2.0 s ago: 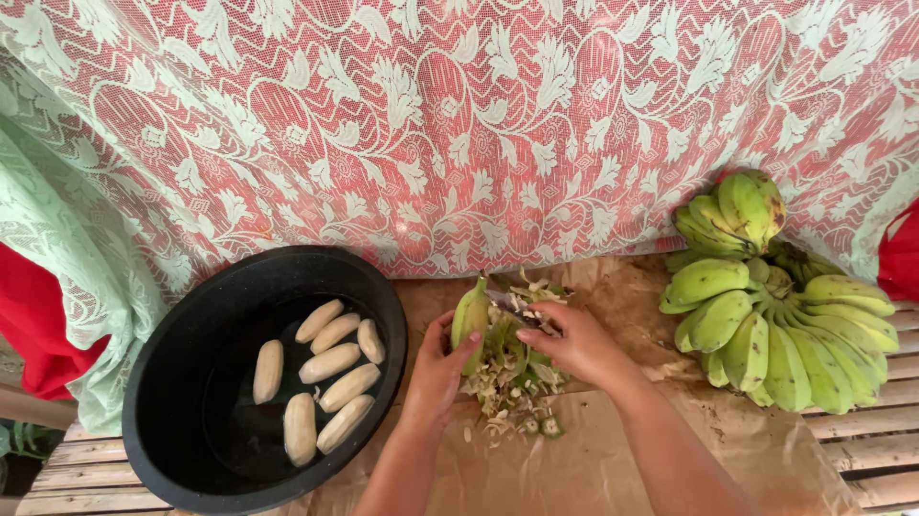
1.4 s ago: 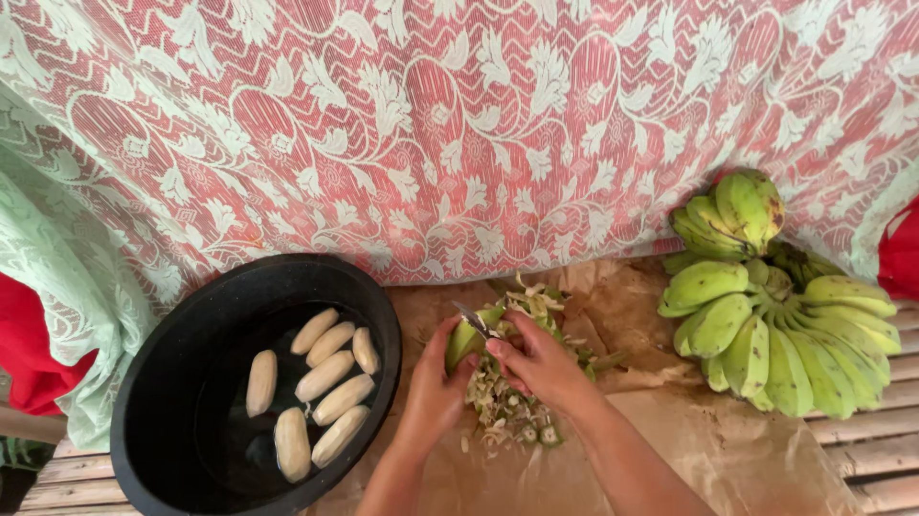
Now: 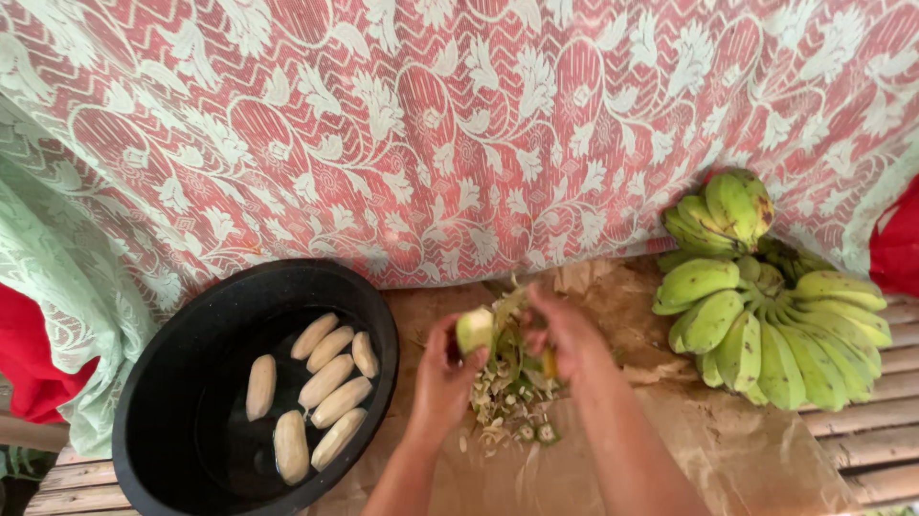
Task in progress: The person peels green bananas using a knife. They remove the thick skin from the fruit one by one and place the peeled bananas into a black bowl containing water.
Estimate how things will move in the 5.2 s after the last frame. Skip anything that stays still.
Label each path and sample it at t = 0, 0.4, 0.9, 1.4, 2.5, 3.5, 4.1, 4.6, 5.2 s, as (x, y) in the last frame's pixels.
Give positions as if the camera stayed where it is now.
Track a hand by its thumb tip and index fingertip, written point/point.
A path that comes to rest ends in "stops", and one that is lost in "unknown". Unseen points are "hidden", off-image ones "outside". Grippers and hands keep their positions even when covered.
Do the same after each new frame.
green banana: (475, 334) (451, 317) (459, 322) (456, 324) (461, 324) (464, 320) (463, 316) (478, 322) (479, 323)
small knife with yellow handle: (546, 351) (483, 330) (486, 341) (499, 326) (490, 363) (507, 366) (498, 346) (512, 356) (521, 366)
left hand: (485, 350)/(466, 318) (449, 313)/(461, 319) (456, 322)/(468, 324) (460, 319)/(458, 327) (434, 324)/(465, 308) (447, 313)/(464, 308) (465, 320)/(460, 305) (479, 323)/(479, 309) (481, 329)/(472, 304)
right hand: (534, 289)/(529, 306) (481, 347)/(496, 317) (480, 354)/(506, 312) (491, 337)/(498, 314) (487, 361)/(484, 331) (506, 351)/(499, 328) (495, 347)/(497, 324) (505, 349)/(501, 327) (514, 346)/(503, 326)

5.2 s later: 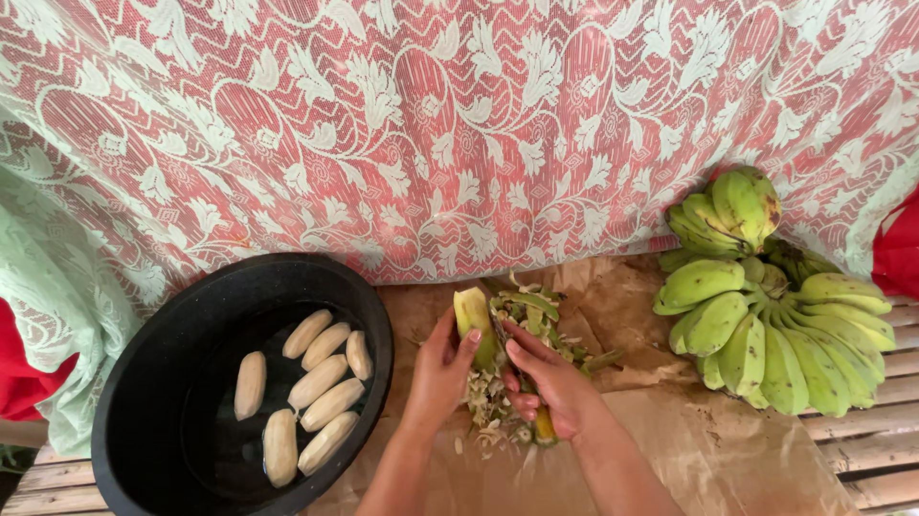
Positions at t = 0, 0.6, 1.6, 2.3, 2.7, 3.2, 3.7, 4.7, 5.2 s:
green banana: (475, 322) (478, 325) (477, 343) (456, 315) (457, 318) (460, 321) (468, 328) (482, 334) (472, 334)
small knife with yellow handle: (518, 367) (532, 358) (525, 357) (484, 356) (487, 361) (512, 370) (503, 361) (517, 368) (517, 382)
left hand: (477, 330)/(468, 303) (476, 334)/(472, 309) (474, 355)/(468, 321) (442, 322)/(453, 305) (447, 323)/(454, 306) (451, 321)/(457, 303) (471, 336)/(464, 312) (486, 357)/(468, 317) (457, 337)/(465, 311)
right hand: (511, 347)/(500, 325) (525, 336)/(512, 322) (520, 331)/(500, 319) (480, 371)/(489, 320) (483, 376)/(488, 327) (501, 351)/(494, 330) (500, 356)/(496, 332) (514, 341)/(496, 329) (511, 348)/(491, 331)

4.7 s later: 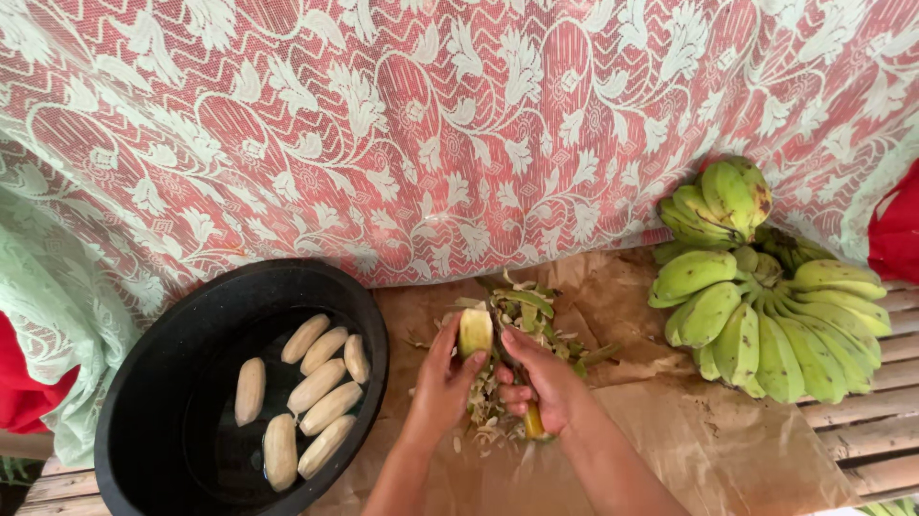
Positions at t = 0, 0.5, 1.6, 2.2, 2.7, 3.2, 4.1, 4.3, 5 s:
green banana: (475, 333) (465, 333) (460, 323) (457, 324) (456, 324) (460, 335) (467, 333) (469, 335) (469, 328)
left hand: (480, 356)/(461, 317) (449, 336)/(457, 310) (445, 329)/(449, 309) (464, 327)/(458, 307) (448, 326)/(457, 308) (453, 337)/(460, 312) (475, 347)/(458, 312) (468, 346)/(459, 313) (462, 338)/(466, 309)
right hand: (507, 339)/(489, 327) (503, 346)/(484, 330) (497, 355)/(490, 328) (501, 353)/(492, 340) (492, 360)/(481, 341) (515, 339)/(514, 350) (495, 350)/(485, 328) (508, 345)/(493, 328) (496, 375)/(494, 337)

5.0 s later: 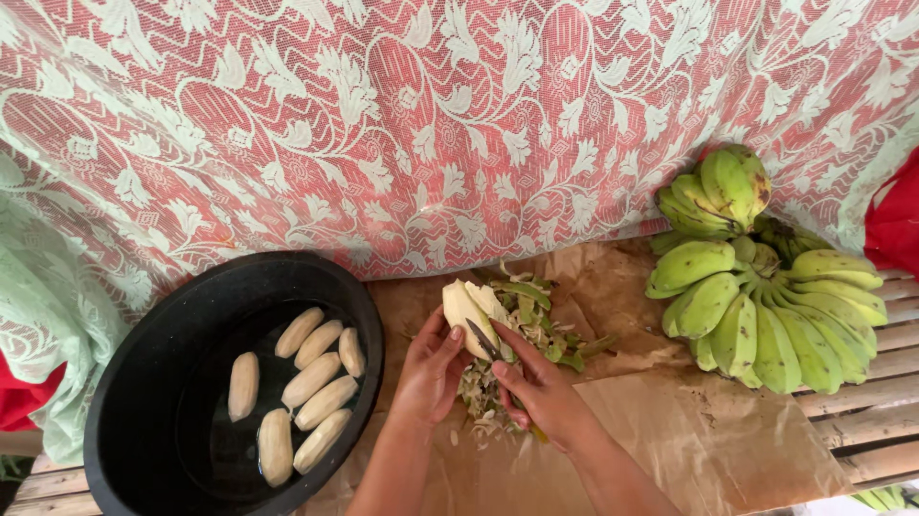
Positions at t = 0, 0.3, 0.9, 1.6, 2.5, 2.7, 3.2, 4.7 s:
green banana: (467, 318) (473, 331) (475, 335) (477, 339) (455, 317) (457, 318) (463, 325) (471, 329)
small knife with yellow handle: (498, 360) (518, 366) (504, 359) (520, 364) (492, 353) (496, 352) (504, 361) (522, 360)
left hand: (460, 329)/(463, 299) (461, 335)/(471, 310) (480, 347)/(475, 316) (477, 348)/(471, 317) (448, 325)/(452, 298) (457, 326)/(457, 300) (457, 324)/(462, 305) (467, 322)/(475, 306)
right hand: (495, 367)/(493, 328) (515, 344)/(504, 333) (501, 353)/(498, 335) (516, 345)/(502, 335) (488, 365)/(493, 325) (495, 356)/(491, 325) (498, 362)/(502, 332) (521, 339)/(500, 336)

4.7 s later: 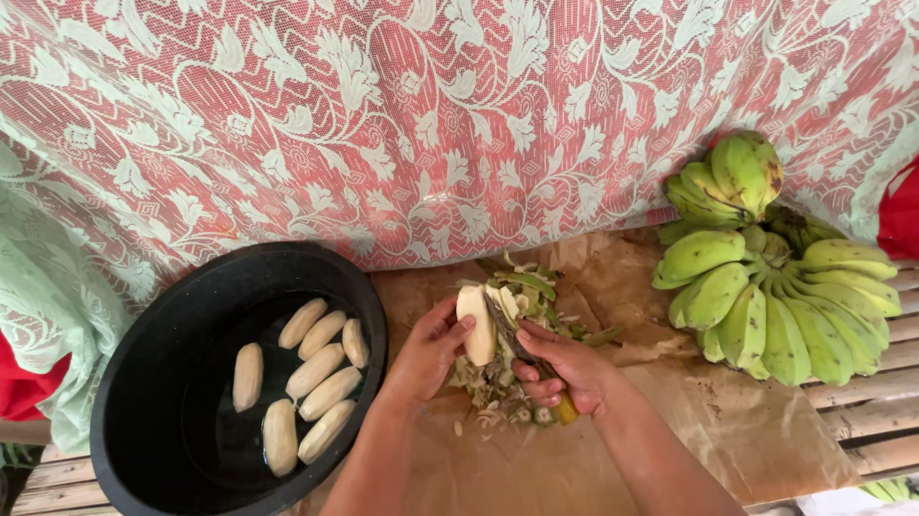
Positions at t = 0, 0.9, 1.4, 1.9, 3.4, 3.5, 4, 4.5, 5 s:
green banana: (475, 324) (464, 314) (457, 307) (462, 313) (470, 316) (470, 317) (467, 320) (476, 329) (488, 341)
small knife with yellow handle: (527, 355) (527, 337) (519, 361) (513, 364) (500, 352) (503, 350) (517, 359) (505, 338) (505, 343)
left hand: (471, 318)/(480, 302) (448, 316)/(458, 292) (445, 311)/(447, 292) (451, 316)/(451, 295) (475, 327)/(464, 300) (478, 328)/(467, 302) (471, 324)/(467, 298) (476, 331)/(472, 307) (494, 353)/(486, 322)
right hand: (525, 334)/(505, 332) (532, 312)/(520, 327) (514, 346)/(501, 319) (511, 349)/(498, 324) (499, 362)/(501, 322) (499, 360)/(499, 322) (510, 342)/(498, 325) (505, 353)/(507, 306) (497, 351)/(506, 304)

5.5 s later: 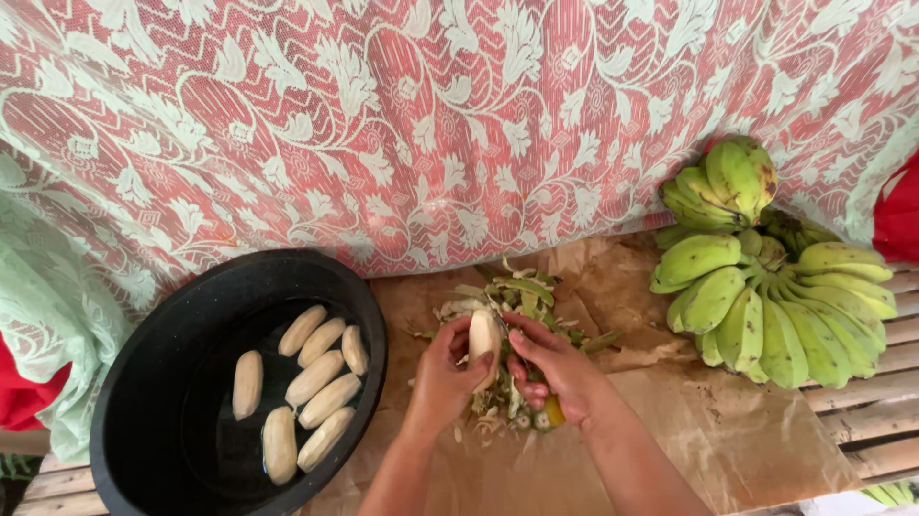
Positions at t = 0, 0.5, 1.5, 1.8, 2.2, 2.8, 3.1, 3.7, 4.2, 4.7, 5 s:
green banana: (484, 344) (471, 326) (477, 342) (477, 345) (481, 343) (467, 331) (465, 331) (465, 327) (463, 326) (443, 322) (444, 324)
small knife with yellow handle: (523, 361) (488, 340) (517, 360) (520, 355) (531, 360) (494, 360) (497, 356) (515, 348) (507, 361) (476, 347) (471, 351)
left hand: (490, 353)/(477, 318) (466, 333)/(465, 306) (483, 347)/(478, 314) (488, 360)/(479, 313) (487, 361)/(480, 322) (475, 347)/(467, 309) (474, 343)/(464, 313) (466, 337)/(460, 299) (475, 346)/(461, 301) (437, 323)/(427, 307) (437, 323)/(432, 314)
right hand: (518, 329)/(504, 316) (487, 356)/(499, 301) (509, 341)/(494, 322) (508, 354)/(494, 325) (526, 338)/(508, 323) (493, 371)/(492, 324) (490, 354)/(486, 323) (511, 337)/(498, 317) (491, 338)/(486, 313) (472, 357)/(501, 315) (466, 369)/(490, 321)

